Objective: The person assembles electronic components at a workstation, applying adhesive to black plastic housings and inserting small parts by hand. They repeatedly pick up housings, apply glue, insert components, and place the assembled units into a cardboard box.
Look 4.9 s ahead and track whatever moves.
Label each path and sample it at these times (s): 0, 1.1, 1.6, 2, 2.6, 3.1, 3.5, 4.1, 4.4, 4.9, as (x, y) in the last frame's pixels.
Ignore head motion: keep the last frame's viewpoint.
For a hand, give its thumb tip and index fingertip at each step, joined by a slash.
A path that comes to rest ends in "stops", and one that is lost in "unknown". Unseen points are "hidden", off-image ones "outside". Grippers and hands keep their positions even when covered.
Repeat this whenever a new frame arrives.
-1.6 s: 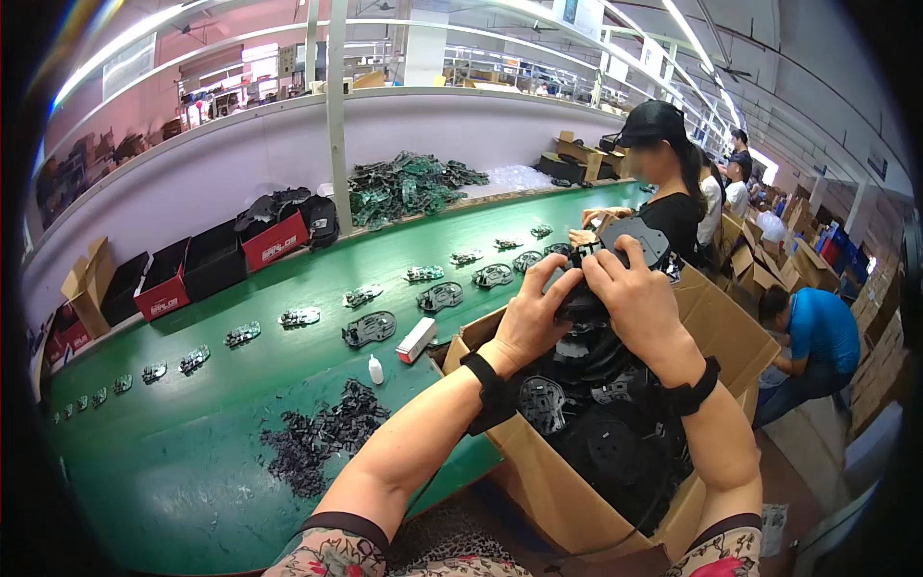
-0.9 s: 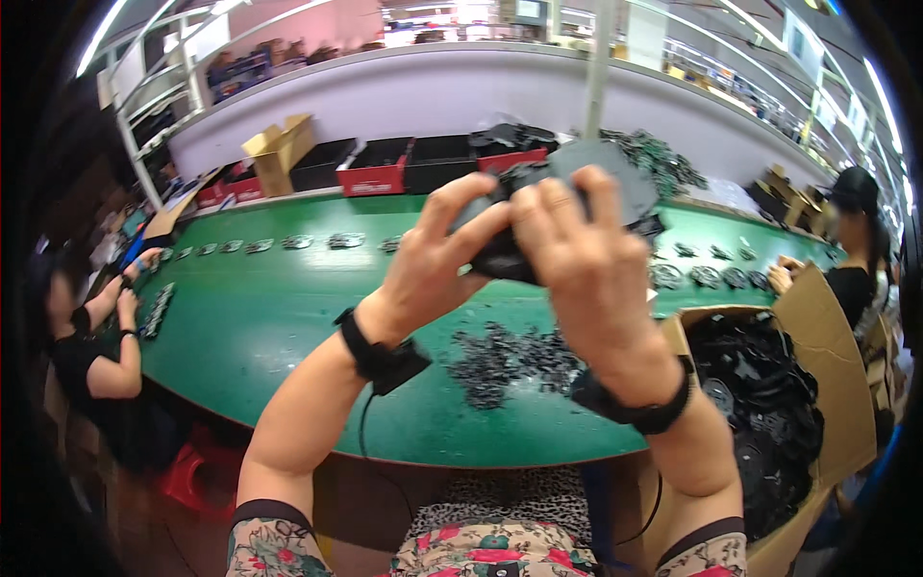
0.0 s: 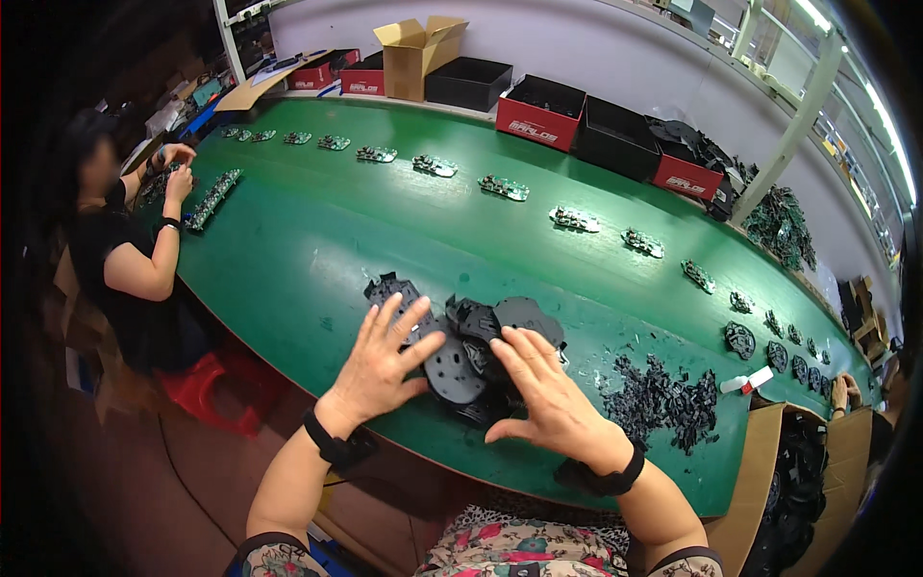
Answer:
black plastic mouse housing: hidden (356, 311) (325, 310) stops
black plastic mouse housing: hidden (448, 356) (448, 356) (455, 353) (448, 376) (439, 315) (449, 314) stops
small white glue bottle: (734, 384) (734, 384) (734, 384) (734, 384) (734, 384) (734, 384) (734, 384) (740, 384) (695, 390) (616, 430)
left hand: (416, 377)/(440, 338) (315, 311)/(324, 313) (370, 342)/(350, 305) (437, 373)/(431, 347) (417, 399)/(407, 383) (425, 351)/(422, 326) (349, 351)/(352, 341) (395, 383)/(397, 380) (388, 383)/(389, 379) (401, 379)/(400, 376)
right hand: (497, 426)/(501, 342) (598, 417)/(587, 407) (525, 408)/(520, 361) (549, 400)/(546, 380) (559, 404)/(557, 385) (648, 416)/(652, 398) (768, 421)/(769, 417) (729, 387)/(735, 379) (684, 406)/(687, 380) (609, 444)/(617, 428)

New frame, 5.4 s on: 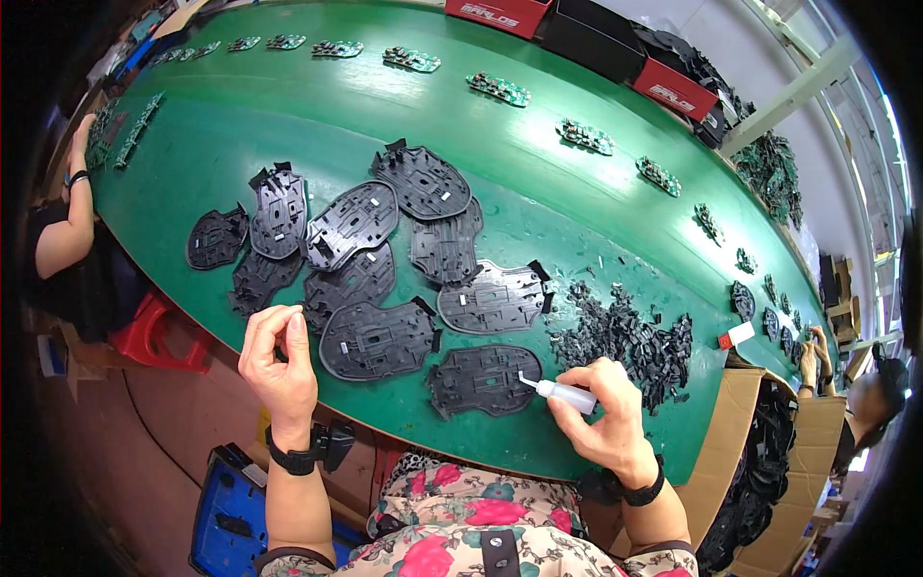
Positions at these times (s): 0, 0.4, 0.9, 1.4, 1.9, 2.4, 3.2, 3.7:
small white glue bottle: (567, 395) (576, 361) (573, 391) (579, 375) (568, 391) (568, 384) (543, 317) (514, 300)
right hand: (554, 399)/(562, 384) (558, 361)/(572, 348) (555, 386)/(567, 381) (553, 380)/(574, 359) (545, 391)/(558, 378) (544, 387)/(560, 373) (516, 327)/(535, 302) (487, 308)/(500, 284)

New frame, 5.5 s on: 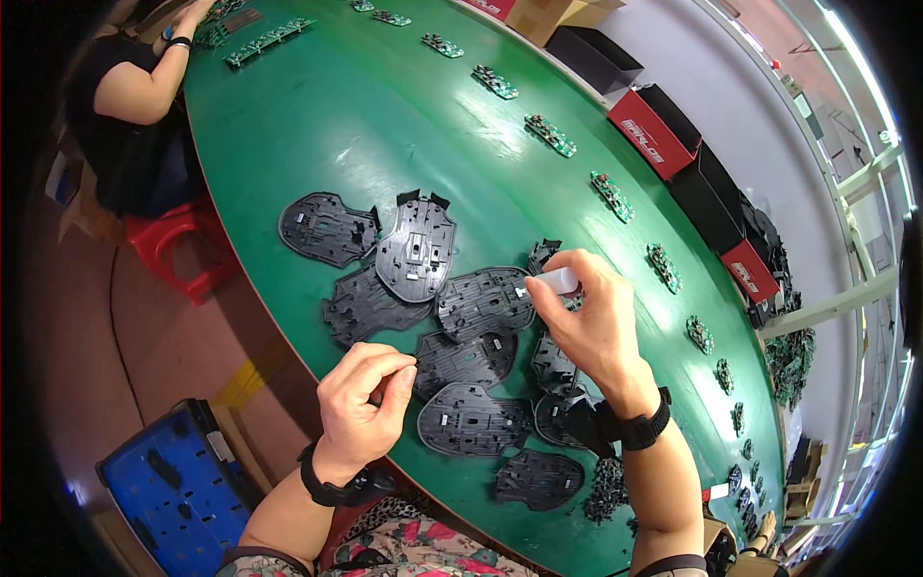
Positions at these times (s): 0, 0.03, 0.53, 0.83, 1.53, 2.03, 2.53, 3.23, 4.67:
small white glue bottle: (554, 283) (555, 283) (547, 320) (534, 334) (445, 255) (399, 213) (317, 178) (493, 231) (711, 515)
left hand: (410, 367)/(408, 362) (410, 367)/(409, 362) (410, 366)/(409, 361) (412, 365)/(411, 360) (411, 358)/(407, 352) (410, 357)/(409, 351) (410, 353)/(405, 352) (401, 345)/(401, 345) (389, 334)/(389, 334)
right hand: (532, 286)/(552, 276) (532, 285)/(552, 275) (527, 324)/(545, 313) (513, 339)/(531, 325) (422, 265)/(436, 241) (371, 224)/(389, 201) (295, 192)/(313, 172) (461, 231)/(483, 209) (716, 525)/(711, 494)

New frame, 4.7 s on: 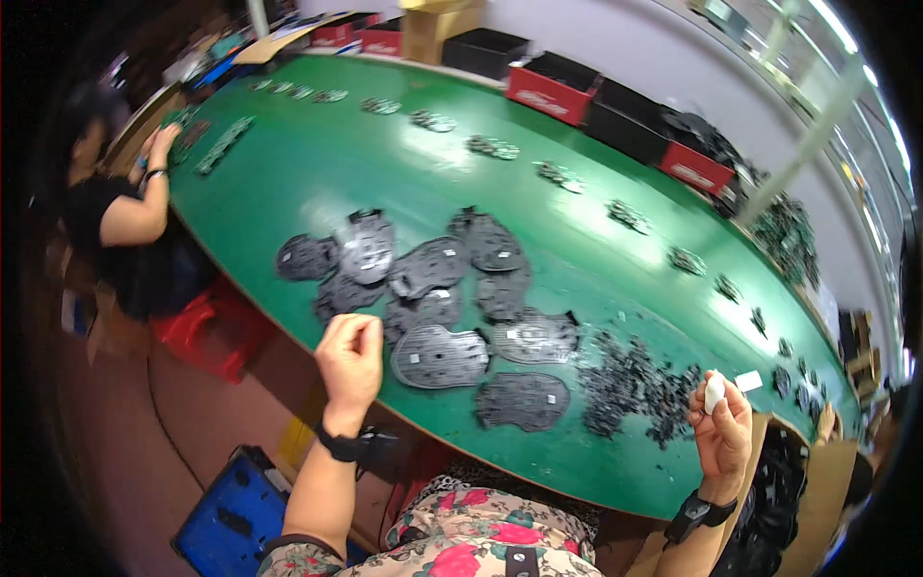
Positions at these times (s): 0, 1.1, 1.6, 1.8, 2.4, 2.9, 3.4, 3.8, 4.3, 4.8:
black plastic mouse housing: (487, 239) (483, 241) (478, 244) (494, 230) (579, 252) (608, 265) (608, 265) (601, 270) stops
small white glue bottle: (714, 392) (722, 425) (737, 421) stops
small plastic insert part: hidden hidden hidden hidden (601, 323) (640, 260) (625, 252) (615, 262) stops
left hand: (371, 324)/(371, 324) (472, 226)/(468, 195) (463, 230)/(471, 212) (473, 213)/(473, 201) (564, 241)/(560, 221) (635, 257)/(631, 252) (619, 244)/(615, 245) (607, 255)/(606, 254) (603, 250)/(600, 248) (604, 248)/(600, 246)
right hand: (720, 400)/(705, 373) (711, 426)/(723, 415) (693, 428)/(703, 412) (666, 370)/(671, 363) (608, 319)/(613, 316) (650, 267)/(647, 260) (631, 249)/(633, 239) (620, 267)/(626, 264) stops

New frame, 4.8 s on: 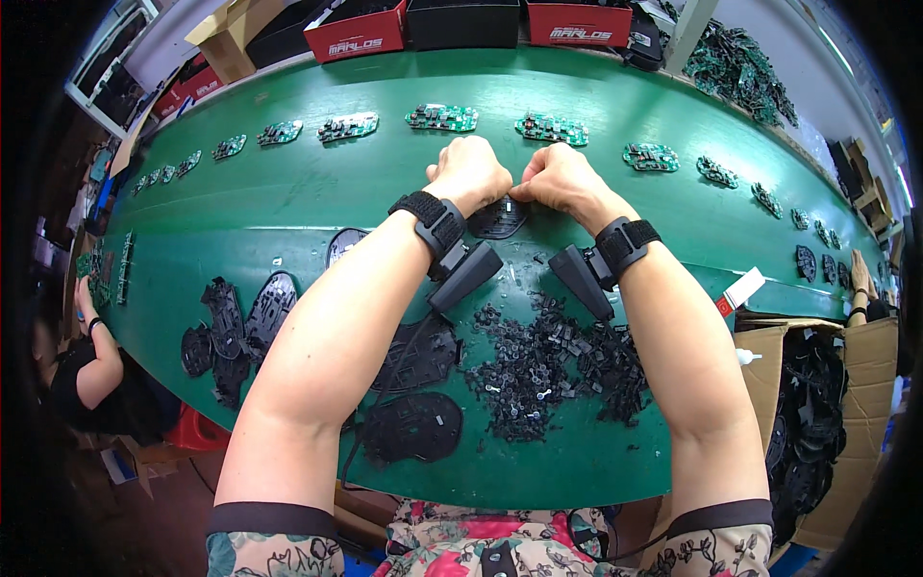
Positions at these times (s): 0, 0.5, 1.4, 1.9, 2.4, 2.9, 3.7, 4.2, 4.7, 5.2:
black plastic mouse housing: (415, 355) (415, 355) (415, 355) (405, 356) (401, 354) (394, 311) (408, 191) (414, 191) (432, 196) (441, 206)
black plastic mouse housing: (493, 216) (493, 216) (471, 217) stops
small plastic insert part: hidden hidden (557, 311) (564, 309) (574, 257) (523, 188) (531, 193) hidden hidden hidden
small plastic insert part: hidden hidden hidden hidden hidden hidden hidden hidden (483, 305) (485, 231)
left hand: (487, 179)/(483, 178) (495, 178)/(487, 176) (380, 281)/(373, 269) (439, 334)/(444, 305) (431, 314)/(436, 297) (412, 257)/(410, 247) (380, 159)/(378, 156) (380, 164)/(360, 136) (415, 214)/(425, 169) (433, 208)/(424, 168)
right hand: (515, 197)/(530, 191) (516, 191)/(533, 182) (564, 312)/(561, 301) (572, 310)/(579, 302) (579, 257)/(581, 256) (525, 181)/(537, 174) (538, 186)/(548, 173) (502, 258)/(496, 243) (492, 305)/(493, 299) (497, 233)/(491, 228)

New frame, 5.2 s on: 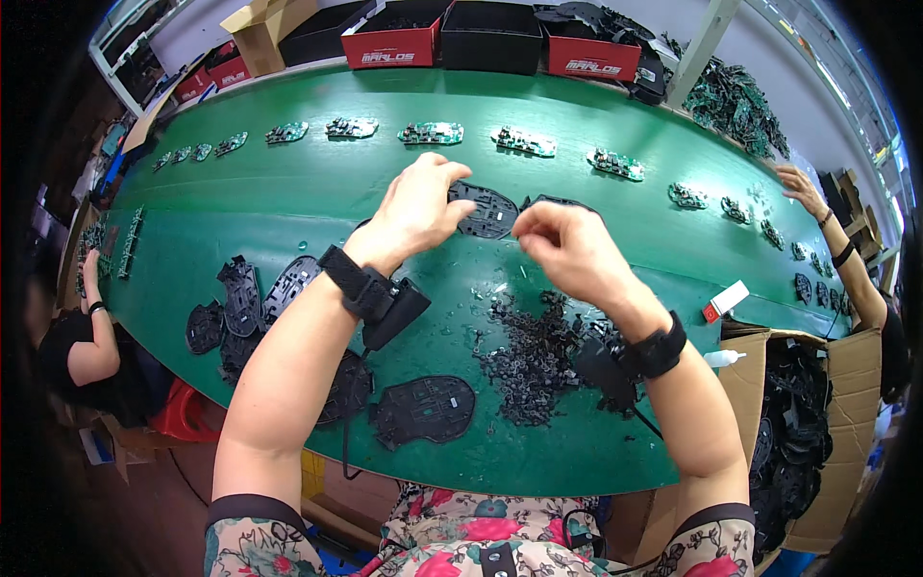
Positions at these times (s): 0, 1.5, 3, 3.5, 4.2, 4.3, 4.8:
black plastic mouse housing: (479, 211) (507, 221) (519, 224) (525, 217) stops
black plastic mouse housing: (384, 264) (384, 264) (384, 264) (384, 264) (375, 274) (390, 280) (433, 274)
small plastic insert part: (516, 235) (523, 201) (536, 207) hidden hidden hidden hidden
small plastic insert part: hidden hidden hidden hidden (611, 298) (605, 272) (541, 200)
left hand: (468, 212)/(461, 176) (509, 198)/(510, 196) (528, 206)/(523, 195) (416, 226)/(409, 207) (402, 247)/(392, 223) (402, 236)/(391, 222) (428, 267)/(433, 227)
right hand: (528, 237)/(521, 233) (536, 202)/(529, 197) (543, 204)/(548, 196) (620, 240)/(616, 234) (618, 300)/(613, 288) (615, 276)/(608, 267) (546, 200)/(547, 198)

